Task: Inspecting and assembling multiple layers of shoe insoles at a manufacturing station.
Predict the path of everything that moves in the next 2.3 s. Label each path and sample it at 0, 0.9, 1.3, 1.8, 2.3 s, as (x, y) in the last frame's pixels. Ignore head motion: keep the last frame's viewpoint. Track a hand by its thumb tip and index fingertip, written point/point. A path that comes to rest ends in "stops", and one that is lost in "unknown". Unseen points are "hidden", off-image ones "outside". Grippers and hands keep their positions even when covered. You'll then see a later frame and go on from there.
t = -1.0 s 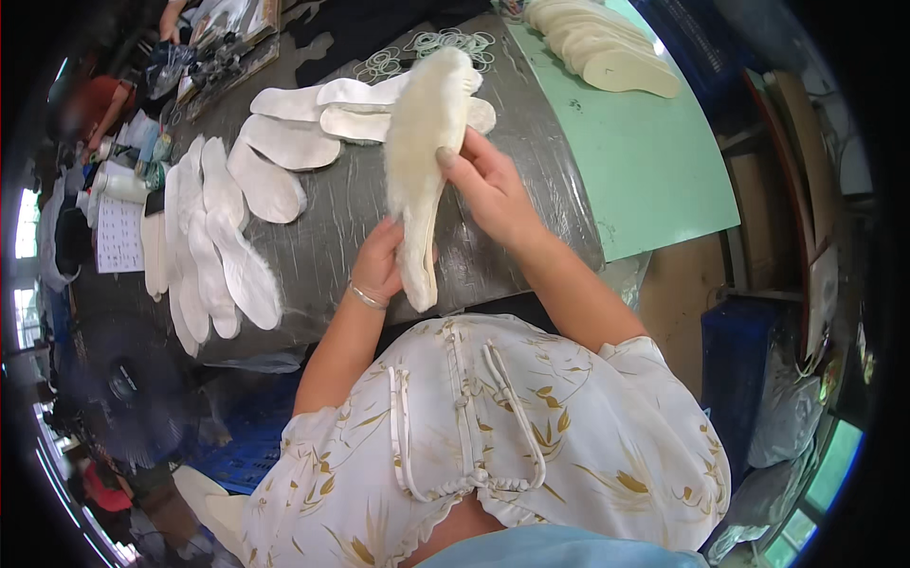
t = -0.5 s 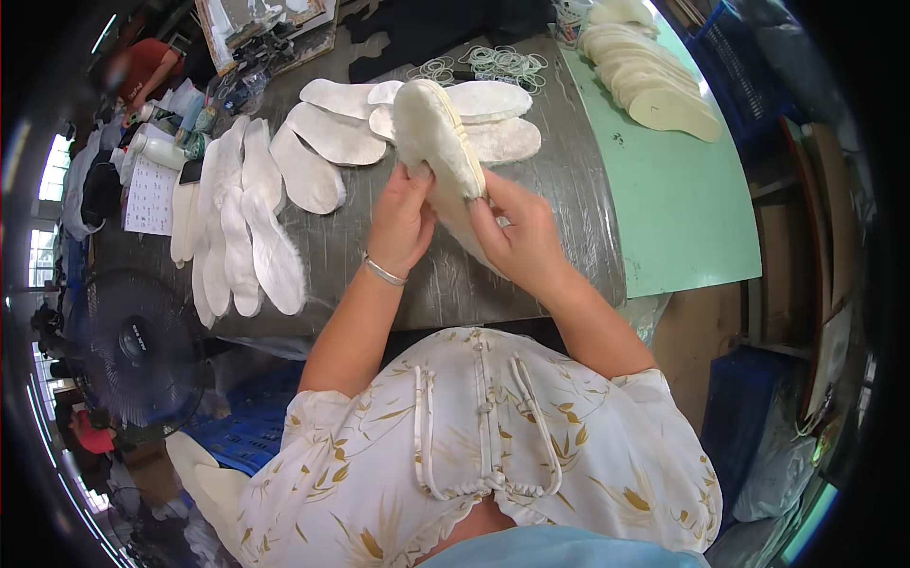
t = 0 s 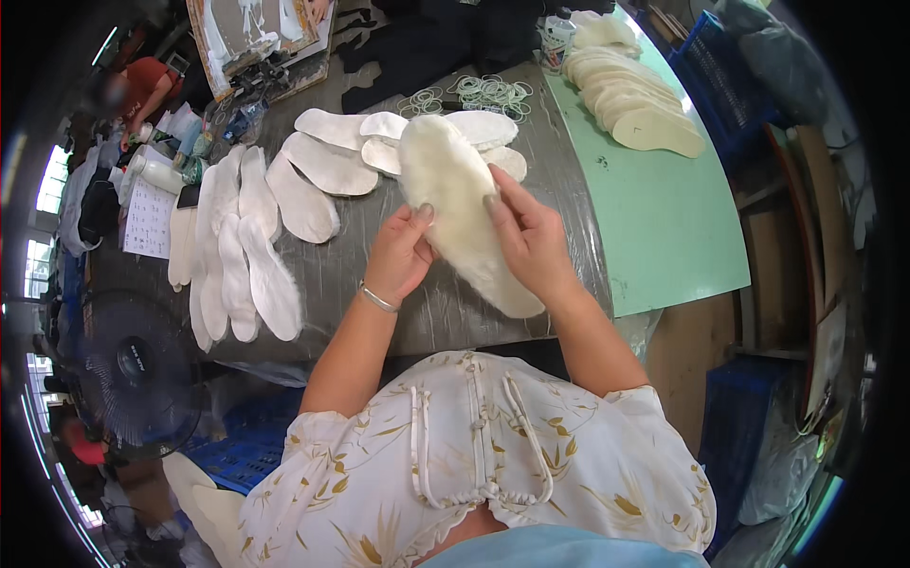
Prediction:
cream fleece layered insole: (466, 216) (658, 145) (644, 131) stops
off-white fleece insole layer: (395, 158) (395, 158) (432, 163) (436, 168) (419, 235)
white fleece insole layer: (455, 126) (455, 126) (455, 126) (426, 123) (436, 126)
left hand: (422, 205)/(436, 191) (441, 269)/(441, 263) (422, 272)/(418, 261) (465, 153)/(464, 142) (472, 121)/(469, 123)
right hand: (487, 209)/(495, 170) (671, 137)/(674, 134) (510, 157)/(510, 152) (526, 160)/(526, 168) (478, 283)/(480, 285)

